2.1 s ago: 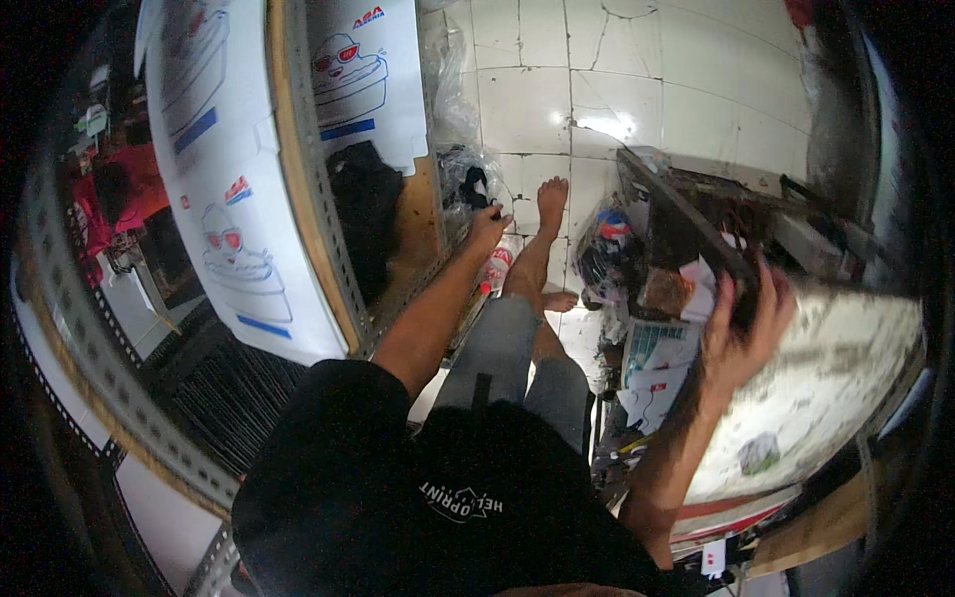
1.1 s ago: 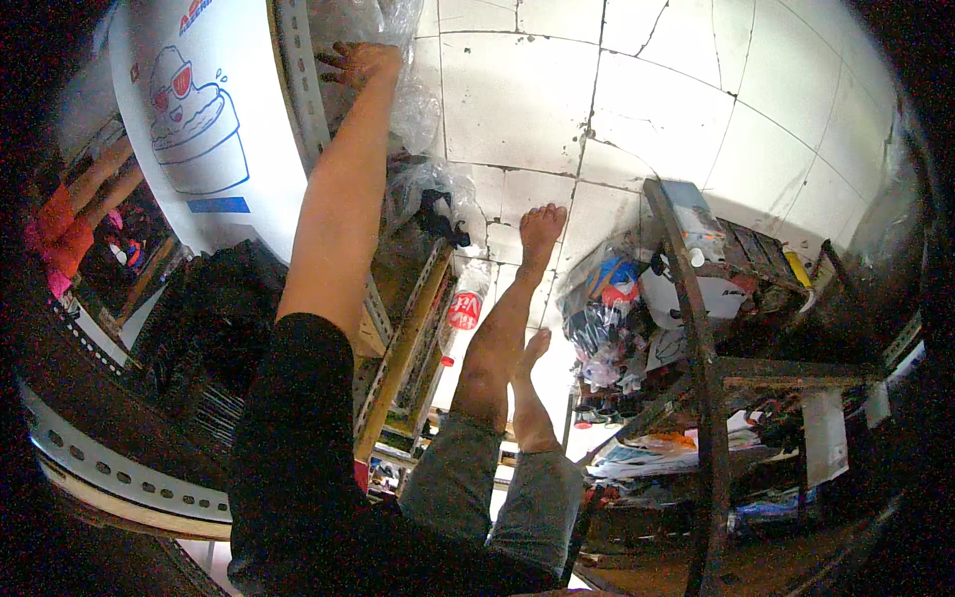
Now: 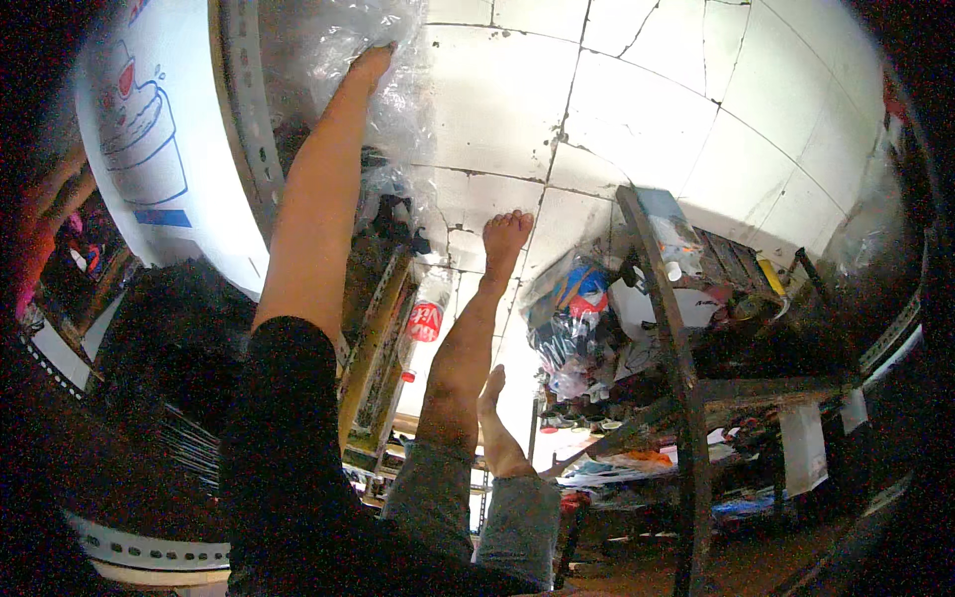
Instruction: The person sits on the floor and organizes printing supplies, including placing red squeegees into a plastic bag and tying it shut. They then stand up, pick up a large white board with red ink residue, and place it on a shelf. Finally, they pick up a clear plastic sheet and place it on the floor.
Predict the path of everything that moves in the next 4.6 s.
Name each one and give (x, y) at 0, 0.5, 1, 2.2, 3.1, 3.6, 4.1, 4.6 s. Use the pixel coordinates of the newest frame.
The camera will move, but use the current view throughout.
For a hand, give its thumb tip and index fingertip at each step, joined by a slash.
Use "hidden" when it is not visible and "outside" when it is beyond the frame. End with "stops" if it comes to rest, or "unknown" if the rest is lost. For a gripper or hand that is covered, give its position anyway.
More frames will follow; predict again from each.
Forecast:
clear plastic bag: (376, 67) (401, 84) (365, 66) hidden outside (505, 477) (507, 418) (517, 415)
crumpled clear plastic bag: hidden hidden hidden hidden outside (440, 140) (402, 78) (326, 105)
left hand: (397, 42)/(387, 43) (361, 40)/(348, 45) (391, 106)/(384, 108) outside outside (559, 208)/(566, 123) (411, 93)/(382, 79) (519, 179)/(524, 163)
right hand: outside outside outside outside (523, 572)/(533, 557) (516, 487)/(518, 471) (521, 468)/(524, 448) (533, 461)/(541, 437)

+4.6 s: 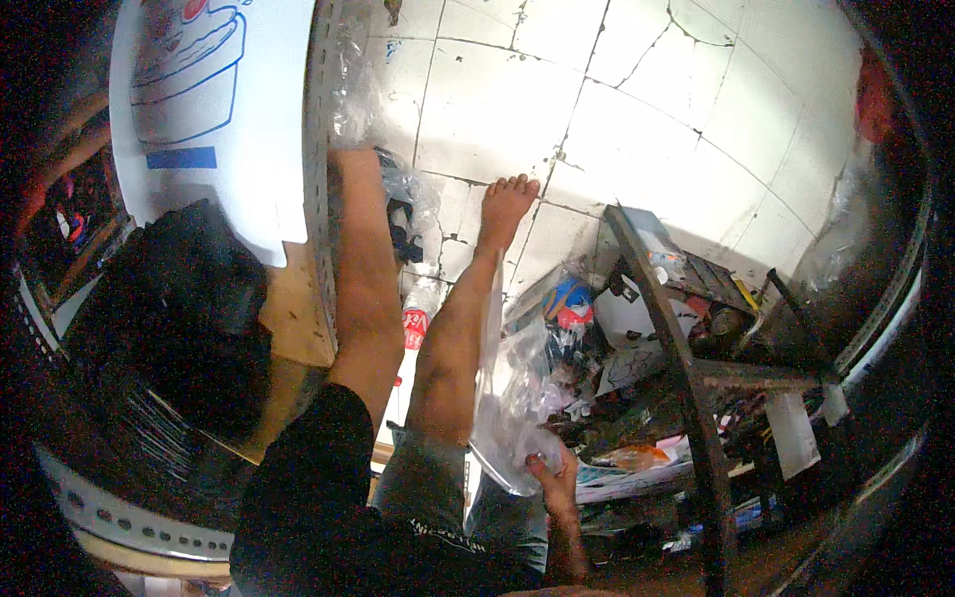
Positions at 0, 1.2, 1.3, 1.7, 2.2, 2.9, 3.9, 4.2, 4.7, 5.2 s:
clear plastic bag: (515, 410) (517, 585) (514, 594) (454, 577) (401, 531) (395, 512) (409, 457) (411, 455) (452, 420) (519, 349)
crumpled clear plastic bag: (355, 97) (373, 366) stops
plastic bag full of colorful scraps: (567, 331) (567, 331) (567, 331) (567, 331) (567, 331) (567, 331) (561, 310) (536, 324) (567, 269) (541, 310)
left hand: (517, 193)/(524, 178) outside outside outside (280, 588)/(291, 585) (289, 559)/(302, 550) (350, 487)/(354, 493) (358, 486)/(362, 491) (399, 435)/(400, 442) (492, 344)/(473, 318)
right hand: (531, 459)/(536, 436) outside outside (537, 596)/(565, 593) (515, 565)/(527, 552) (497, 540)/(503, 525) (543, 336)/(559, 336) (534, 351)/(555, 346) (543, 307)/(598, 300) (560, 357)/(582, 351)

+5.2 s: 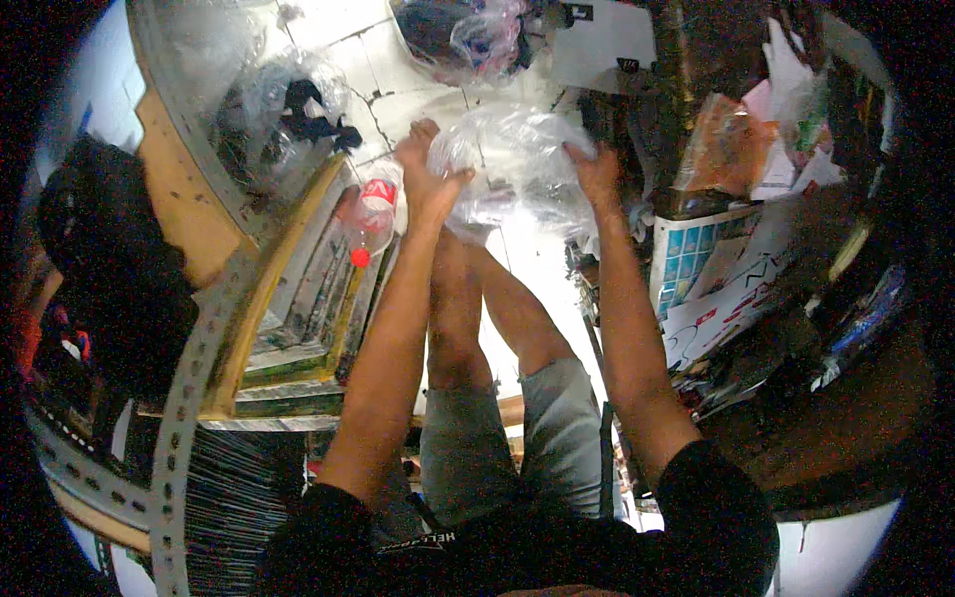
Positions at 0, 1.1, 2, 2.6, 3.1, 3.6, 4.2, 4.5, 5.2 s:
clear plastic bag: (512, 169) (530, 140) (534, 130) (519, 141) stops
left hand: (464, 163)/(424, 145) (474, 135)/(451, 107) (531, 171)/(536, 139) (533, 223)/(527, 200) (493, 333)/(490, 314) (385, 309)/(385, 287) (762, 468)/(779, 437) (774, 431)/(810, 404) (776, 407)/(821, 384)
right hand: (563, 147)/(588, 132) (537, 121)/(559, 111) (536, 84)/(530, 86) (549, 148)/(547, 139) (523, 319)/(531, 285) (634, 457)/(655, 402) (611, 479)/(613, 468) (629, 490)/(631, 486) (657, 483)/(657, 483)

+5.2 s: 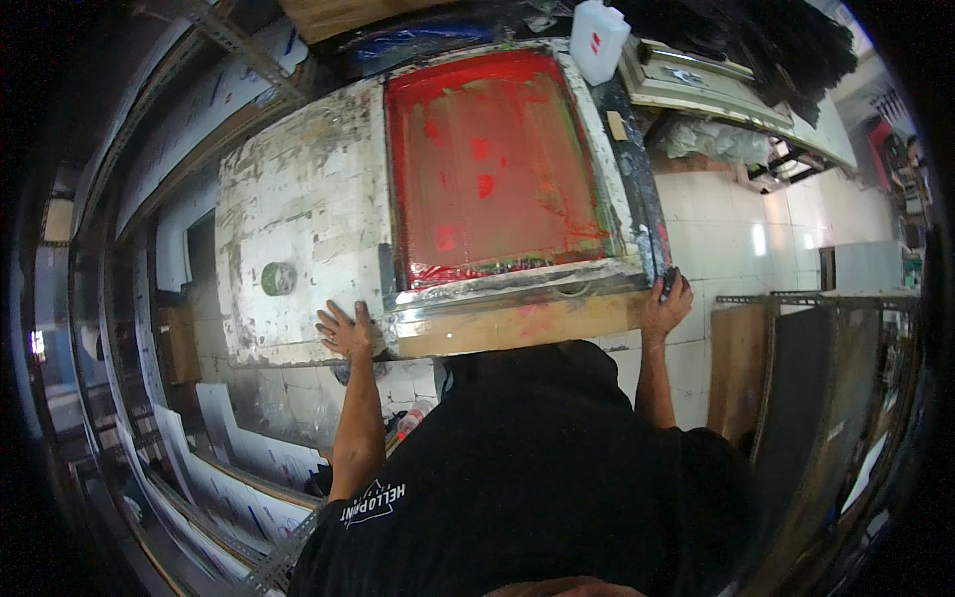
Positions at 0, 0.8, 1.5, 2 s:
left hand: (361, 305)/(328, 304) (369, 305)/(333, 301) (466, 413)/(449, 405) (472, 473)/(475, 472)
right hand: (660, 279)/(677, 271) (665, 275)/(680, 268) (642, 267)/(651, 259) (523, 343)/(530, 349)

